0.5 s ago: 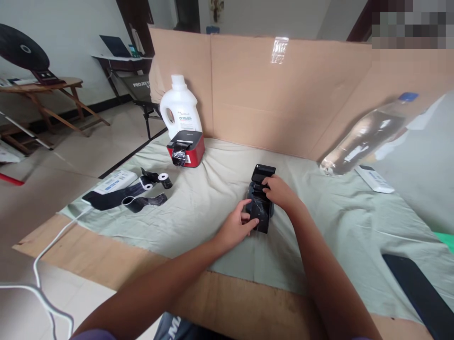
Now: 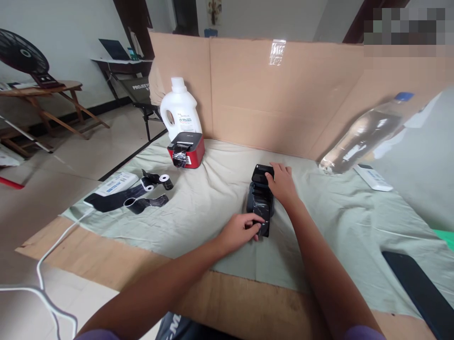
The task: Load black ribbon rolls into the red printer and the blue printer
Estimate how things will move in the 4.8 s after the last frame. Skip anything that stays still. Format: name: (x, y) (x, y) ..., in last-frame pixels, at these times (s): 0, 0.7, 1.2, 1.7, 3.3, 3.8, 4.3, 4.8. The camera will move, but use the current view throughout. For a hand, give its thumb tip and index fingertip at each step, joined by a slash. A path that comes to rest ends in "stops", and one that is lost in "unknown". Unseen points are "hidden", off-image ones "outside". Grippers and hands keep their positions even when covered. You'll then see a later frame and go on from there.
dark blue portable printer: (260, 195) (260, 200) (259, 200) (260, 199) (321, 180) (341, 189) stops
black ribbon roll: (261, 204) (262, 214) (261, 215) (262, 214) hidden hidden hidden hidden
left hand: (261, 225)/(266, 221) (260, 230)/(265, 231) (260, 228)/(266, 230) (260, 229)/(265, 230) (315, 170)/(310, 174) (342, 179)/(335, 184) (327, 172)/(324, 182) (164, 135)/(164, 132)
right hand: (269, 173)/(269, 166) (263, 192)/(261, 181) (262, 193)/(262, 185) (262, 193)/(261, 185) (337, 171)/(323, 170) unknown

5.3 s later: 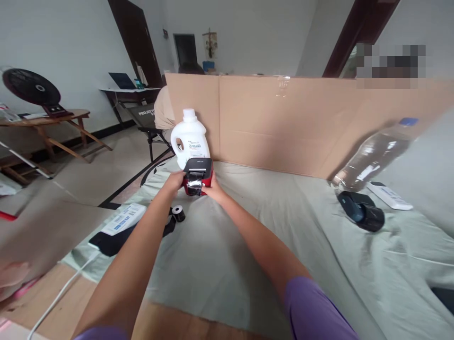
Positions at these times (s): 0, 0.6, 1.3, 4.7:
red printer with black lid: (198, 176) (277, 221) (278, 228) (280, 230)
left hand: (189, 170)/(191, 170) (268, 239)/(256, 213) (272, 244)/(260, 216) (269, 246)/(264, 230)
right hand: (197, 187)/(208, 167) (290, 248)/(302, 216) (289, 254)/(301, 224) unknown

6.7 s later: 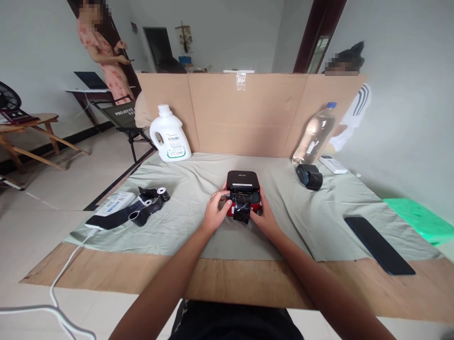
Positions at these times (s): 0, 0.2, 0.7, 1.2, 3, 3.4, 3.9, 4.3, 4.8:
black ribbon roll: (242, 208) (242, 208) (242, 208) (242, 199) (207, 184) (177, 168) (166, 178) (170, 180) (170, 180)
left hand: (229, 201)/(231, 193) (229, 201)/(230, 193) (229, 200)/(231, 193) (229, 200)/(228, 187) (195, 181)/(197, 193) (181, 185)/(191, 187) unknown
right hand: (247, 208)/(259, 186) (251, 206)/(260, 185) (252, 180)/(246, 176) (246, 191)/(240, 191) unknown

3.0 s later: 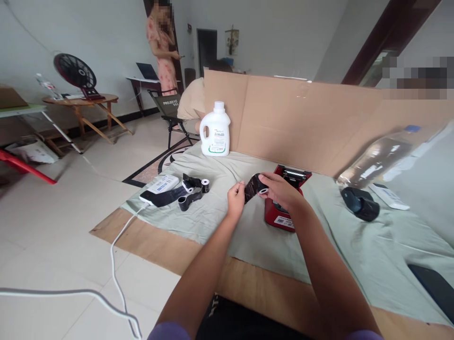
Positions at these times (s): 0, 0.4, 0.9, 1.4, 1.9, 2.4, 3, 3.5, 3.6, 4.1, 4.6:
black ribbon roll: (258, 187) (228, 165) (209, 171) (210, 174) stops
black ribbon roll: (204, 185) (204, 185) (204, 185) (204, 185) (205, 182) (227, 178) (245, 168) (249, 171) (248, 171) (246, 185) (246, 188)
left hand: (243, 181)/(242, 194) (225, 181)/(234, 185) unknown

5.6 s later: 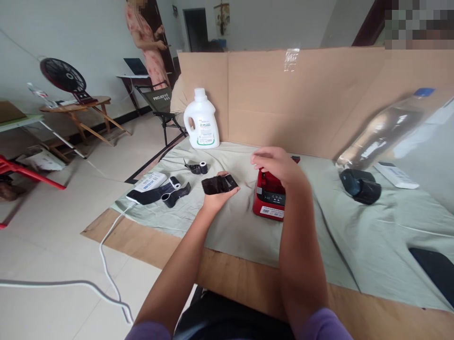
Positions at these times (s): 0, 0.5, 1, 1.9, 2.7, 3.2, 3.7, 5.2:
black ribbon roll: (224, 183) (233, 185) (267, 187) (282, 186) (286, 193) stops
left hand: (239, 189)/(228, 176) (249, 193)/(228, 175) (270, 206)/(263, 184) (269, 196)/(275, 193) (271, 206)/(278, 205) (270, 209)/(279, 207) (259, 186)/(261, 178) (260, 187)/(263, 179)
right hand: (250, 159)/(251, 161) (236, 185)/(245, 190) (262, 187)/(262, 186) (280, 184)/(273, 185) (300, 156)/(296, 160) (292, 188)/(291, 174) (294, 189)/(289, 174) (297, 191)/(293, 182)

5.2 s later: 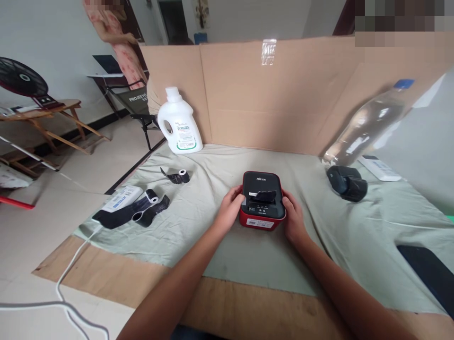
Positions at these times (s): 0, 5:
red printer with black lid: (262, 200) (187, 154)
left hand: (244, 196)/(248, 186) (218, 147)/(215, 144)

